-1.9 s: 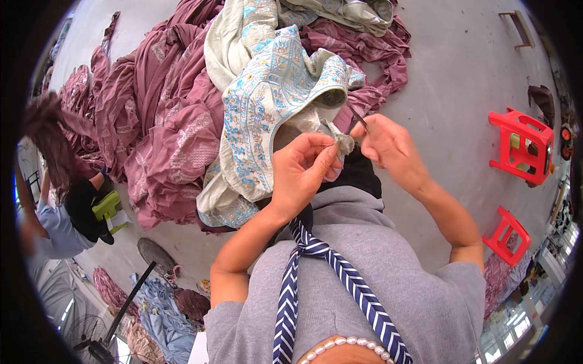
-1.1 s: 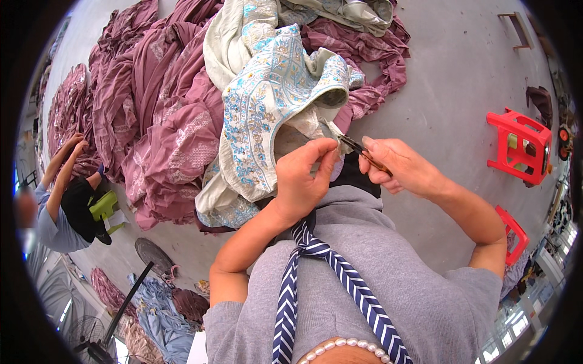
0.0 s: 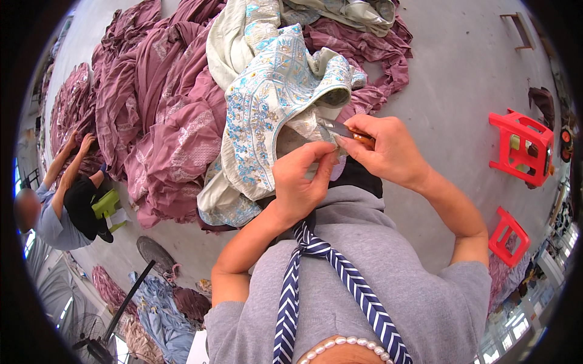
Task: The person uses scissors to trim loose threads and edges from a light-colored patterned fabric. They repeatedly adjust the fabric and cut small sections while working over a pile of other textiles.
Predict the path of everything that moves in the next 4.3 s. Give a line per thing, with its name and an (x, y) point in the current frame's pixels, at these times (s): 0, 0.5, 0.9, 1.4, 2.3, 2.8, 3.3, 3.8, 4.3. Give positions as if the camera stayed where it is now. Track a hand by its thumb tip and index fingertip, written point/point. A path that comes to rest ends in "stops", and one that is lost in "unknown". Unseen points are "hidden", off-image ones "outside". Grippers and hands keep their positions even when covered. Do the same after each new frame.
small orange-handled thread snips: (350, 134) (356, 140) (342, 148) (362, 129) (364, 162) (363, 159) (361, 158) stops
left hand: (334, 155)/(330, 146) (324, 148)/(320, 143) (322, 147)/(322, 141) (324, 147)/(329, 143) (330, 148)/(332, 140) (328, 150)/(325, 140) stops
right hand: (344, 146)/(349, 133) (346, 149)/(344, 137) (335, 151)/(336, 140) (341, 139)/(340, 143) (370, 144)/(362, 181) (366, 142)/(362, 180) stops

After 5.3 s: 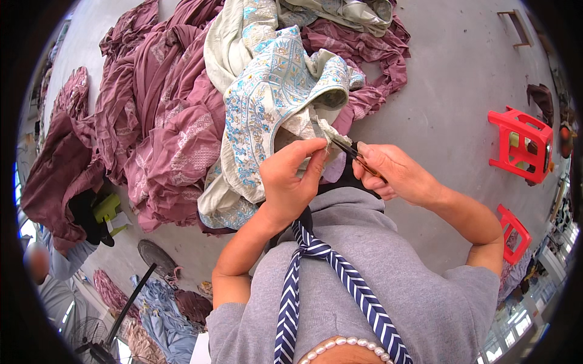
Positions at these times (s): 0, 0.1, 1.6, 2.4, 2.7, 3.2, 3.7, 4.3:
small orange-handled thread snips: (357, 157) (357, 157) (354, 136) (360, 134) (362, 120) (371, 153) (364, 156) (361, 150)
left hand: (322, 153)/(322, 143) (322, 153)/(322, 143) (322, 147)/(324, 146) (328, 147)/(329, 150) (324, 146)/(331, 147) (333, 143)/(336, 140) (331, 147)/(333, 140) (327, 149)/(326, 138)
right hand: (362, 144)/(364, 178) (363, 144)/(364, 177) (339, 142)/(342, 139) (341, 145)/(342, 142) (343, 138)/(343, 141) (376, 135)/(367, 167) (370, 139)/(365, 177) (365, 138)/(368, 173)

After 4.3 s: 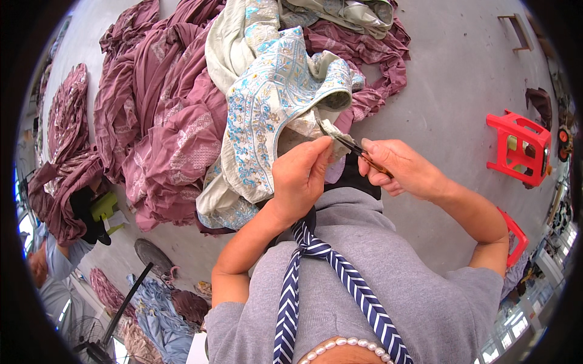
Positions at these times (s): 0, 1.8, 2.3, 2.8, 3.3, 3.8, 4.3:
small orange-handled thread snips: (362, 152) (345, 138) (352, 137) (346, 147) (356, 118) (335, 148) (348, 135)
pale green garment with blue embroidery: (277, 113) (277, 116) (278, 116) (266, 106) (264, 115) (268, 115) (271, 115)
left hand: (328, 150)/(327, 140) (325, 159)/(325, 151) (324, 157)/(324, 150) (320, 147)/(317, 148) (308, 141)/(313, 132) (301, 153)/(305, 145) (310, 149)/(317, 149)
right hand: (366, 140)/(368, 175) (340, 147)/(343, 140) (340, 149)/(340, 144) (334, 149)/(333, 143) (330, 132)/(328, 131) (324, 156)/(318, 142) (327, 147)/(325, 150)

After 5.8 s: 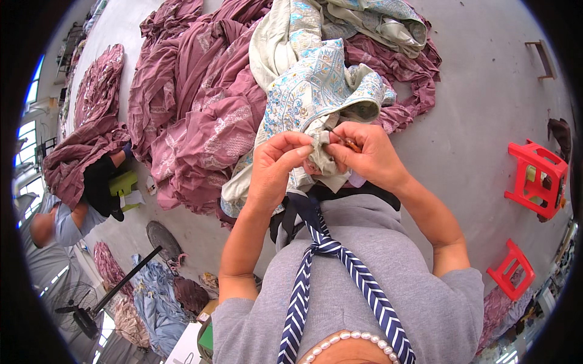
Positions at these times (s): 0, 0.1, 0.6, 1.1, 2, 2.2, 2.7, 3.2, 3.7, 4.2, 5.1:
small orange-handled thread snips: (347, 141) (353, 137) (366, 127) (361, 137) (391, 135) (389, 144) (383, 136) (395, 122) (388, 145) (411, 122) (379, 93)
pale green garment with blue embroidery: (310, 107) (310, 107) (313, 106) (314, 105) (320, 105) (324, 105) (321, 108) (318, 108) (317, 106) (323, 110) (290, 107)
left hand: (305, 150)/(309, 142) (303, 148)/(307, 141) (324, 151)/(325, 140) (316, 157)/(318, 152) (328, 140)/(342, 122) (309, 120)/(317, 113) (296, 126)/(292, 110) (315, 130)/(315, 120) (332, 134)/(327, 126) (314, 106)/(303, 100) (251, 82)/(238, 74)
right hand: (329, 150)/(328, 147) (335, 145)/(335, 144) (346, 134)/(348, 136) (360, 137)/(358, 126) (368, 140)/(372, 138) (370, 139)/(375, 141) (360, 137)/(366, 136) (373, 127)/(375, 126) (365, 149)/(374, 140) (388, 124)/(383, 122) (360, 95)/(355, 97)

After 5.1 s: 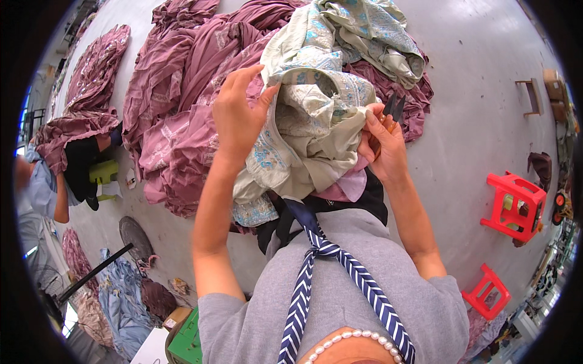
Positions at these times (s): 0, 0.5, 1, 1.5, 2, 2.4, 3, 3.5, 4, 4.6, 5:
small orange-handled thread snips: (390, 115) (393, 101) (391, 120) (305, 196) (300, 209) (308, 226) (339, 152) (356, 156) (353, 138) (370, 123) (370, 172)
pale green garment with blue embroidery: (308, 115) (312, 117) (289, 118) (271, 125) (280, 124) (279, 123) (282, 120) (288, 122) (292, 119) (296, 120) (297, 119)
left hand: (274, 85)/(263, 75) (297, 133)/(307, 103) (225, 122)/(224, 80) (264, 175)/(264, 141) (279, 166)/(285, 157) (262, 147)/(258, 140) (271, 143)/(269, 136) (289, 144)/(288, 139) (298, 152)/(296, 143) (296, 144)/(293, 142) (291, 129)/(285, 123)
right hand: (373, 114)/(368, 115) (374, 96)/(366, 99) (365, 114)/(356, 120) (294, 191)/(281, 185) (297, 195)/(289, 188) (301, 201)/(296, 188) (316, 155)/(323, 148) (338, 150)/(345, 141) (329, 148)/(332, 153) (347, 132)/(345, 136) (339, 184)/(335, 173)

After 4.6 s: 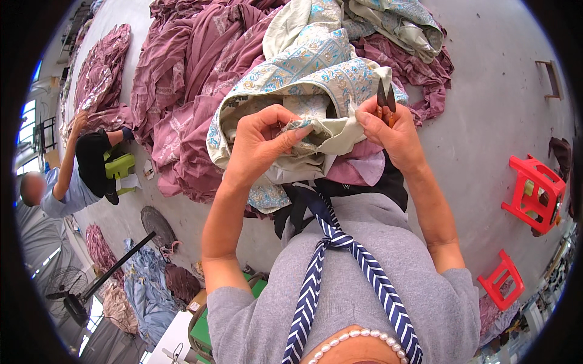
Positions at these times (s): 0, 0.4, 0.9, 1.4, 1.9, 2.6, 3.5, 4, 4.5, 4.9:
small orange-handled thread snips: (386, 106) (387, 164) (363, 101) (371, 105) (341, 163) (307, 98) (310, 54) (342, 17) outside (320, 13)
pale green garment with blue embroidery: (304, 105) (305, 104) (302, 102) (304, 101) (300, 101) (300, 105) (279, 103) (273, 99) (274, 96) (271, 91)
left hand: (306, 132)/(302, 129) (299, 115)/(292, 109) (303, 120)/(296, 114) (313, 129)/(306, 124) (298, 125)/(291, 120) (257, 120)/(251, 129) (184, 111)/(183, 101) (156, 117)/(159, 113) (178, 75)/(192, 81) (166, 73)/(177, 64)
right hand: (361, 117)/(359, 120) (352, 176)/(347, 164) (336, 114)/(346, 114) (344, 114)/(357, 118) (326, 156)/(321, 143) (304, 112)/(296, 87) (287, 67)/(289, 62) (310, 38)/(314, 32) (283, 12)/(285, 17) (295, 18)/(293, 9)

